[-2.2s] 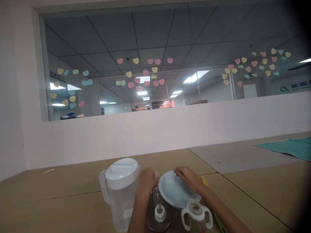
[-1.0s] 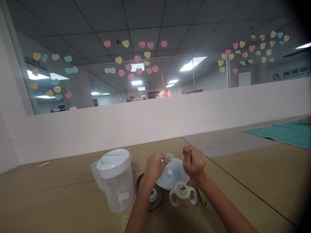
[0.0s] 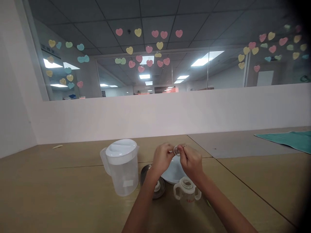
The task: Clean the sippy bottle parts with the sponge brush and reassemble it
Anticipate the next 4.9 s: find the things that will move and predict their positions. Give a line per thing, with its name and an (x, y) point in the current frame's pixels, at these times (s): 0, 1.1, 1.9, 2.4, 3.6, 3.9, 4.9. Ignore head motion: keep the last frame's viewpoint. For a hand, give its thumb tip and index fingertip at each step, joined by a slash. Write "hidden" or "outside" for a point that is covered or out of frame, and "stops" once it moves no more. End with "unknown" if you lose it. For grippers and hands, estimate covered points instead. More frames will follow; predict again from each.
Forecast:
weighted straw with clear disc: (175, 151) (177, 152) (179, 150) (173, 158) (184, 167) (187, 162) hidden
thin wire straw brush: (184, 147) (184, 145) (196, 142) (214, 135) hidden hidden (173, 171)
left hand: (177, 150)/(178, 157) (182, 152)/(184, 155) (182, 150)/(183, 151) (175, 157)/(176, 157) (185, 161)/(190, 166) (188, 165)/(191, 169) (158, 185)/(160, 175)
right hand: (180, 148)/(179, 154) (184, 142)/(182, 143) (205, 136)/(201, 137) (239, 132)/(229, 125) (181, 152)/(177, 149) (187, 162)/(184, 161) (184, 177)/(184, 168)

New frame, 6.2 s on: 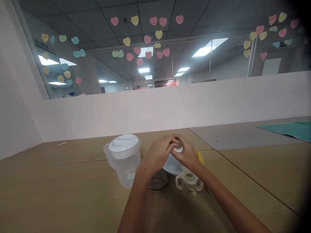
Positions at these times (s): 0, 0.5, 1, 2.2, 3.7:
white screw collar ring: (178, 148) (187, 157) (188, 167) (190, 175) (186, 174)
clear silicone nipple: (179, 144) (187, 154) (189, 162) (188, 169) (185, 168)
left hand: (176, 144)/(178, 147) (183, 157)/(185, 154) unknown
right hand: (173, 147)/(171, 138) (181, 156)/(185, 153) (183, 161)/(185, 165) (194, 172)/(196, 178) (184, 177)/(180, 169)

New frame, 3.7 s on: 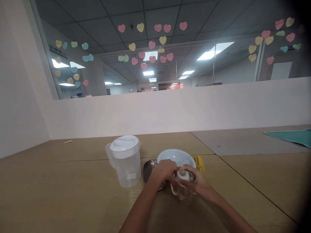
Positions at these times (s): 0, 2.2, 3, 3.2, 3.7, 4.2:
clear dome bottle cap: hidden (152, 173) (183, 169) stops
left hand: (177, 189)/(175, 178) (155, 173)/(155, 165) (187, 176)/(188, 166) (188, 176)/(190, 167) (188, 176)/(187, 169) (188, 178)/(186, 170)
right hand: (181, 179)/(178, 171) (178, 179)/(183, 175) (179, 179)/(188, 160) (181, 179)/(185, 162) (181, 177)/(184, 164) (181, 176)/(184, 166)

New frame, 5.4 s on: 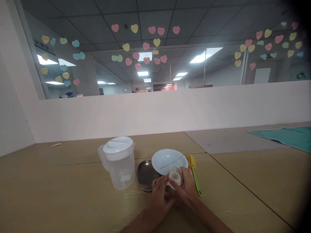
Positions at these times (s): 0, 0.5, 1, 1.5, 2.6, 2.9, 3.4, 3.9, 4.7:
white screw collar ring: (175, 179) (175, 180) (177, 186) (175, 180) (174, 180) (174, 178) (173, 180) (181, 174) (189, 154)
clear silicone nipple: (175, 175) (176, 175) (175, 175) (174, 176) (174, 174) (174, 173) (173, 174) (183, 168) (193, 154)
clear dome bottle cap: (175, 173) (176, 173) (183, 171) (190, 168) (179, 169) (167, 165) stops
left hand: (174, 196)/(170, 175) (174, 197)/(170, 175) (177, 200)/(172, 177) (175, 197)/(169, 174) (176, 199)/(169, 174) (173, 198)/(169, 173) (173, 198)/(167, 171) (177, 200)/(169, 174) (177, 202)/(169, 176)

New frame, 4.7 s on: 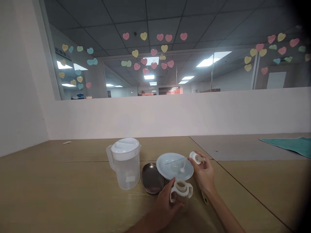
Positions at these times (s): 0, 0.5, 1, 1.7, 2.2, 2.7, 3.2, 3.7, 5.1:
weighted straw with clear disc: (186, 163) (177, 171) (178, 170) (182, 168) (181, 174) (177, 169) hidden hidden hidden
white screw collar ring: (195, 158) (185, 168) (187, 166) (193, 169) (193, 167) (191, 168) (189, 170) (187, 168) (171, 172)
clear silicone nipple: (200, 159) (187, 165) (190, 165) (196, 166) (197, 165) (194, 167) (191, 168) (192, 170) (184, 171)
left hand: (181, 206)/(174, 179) (183, 208)/(175, 180) (182, 206)/(175, 179) (176, 172)/(182, 167) (178, 175)/(181, 177) (175, 169)/(176, 169) (185, 168)/(191, 162) (188, 173)/(194, 163) (168, 171)/(173, 167)
right hand: (191, 159)/(194, 153) (183, 167)/(182, 162) (184, 165)/(185, 163) (190, 162)/(193, 168) (188, 162)/(191, 167) unknown

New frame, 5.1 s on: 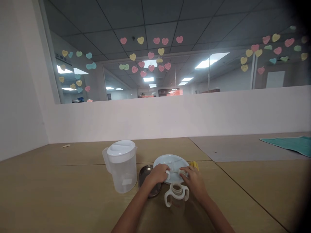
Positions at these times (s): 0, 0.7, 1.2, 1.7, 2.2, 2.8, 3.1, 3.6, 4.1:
clear plastic pitcher with white lid: (122, 166) (122, 166) (131, 161) (138, 157) (141, 153) (140, 153) (139, 153) (145, 159) (147, 162)
left hand: (165, 173)/(171, 170) (122, 138)/(122, 136) unknown
right hand: (181, 172)/(180, 169) (183, 170)/(181, 170) (178, 181)/(180, 187) (176, 182)/(176, 187) stops

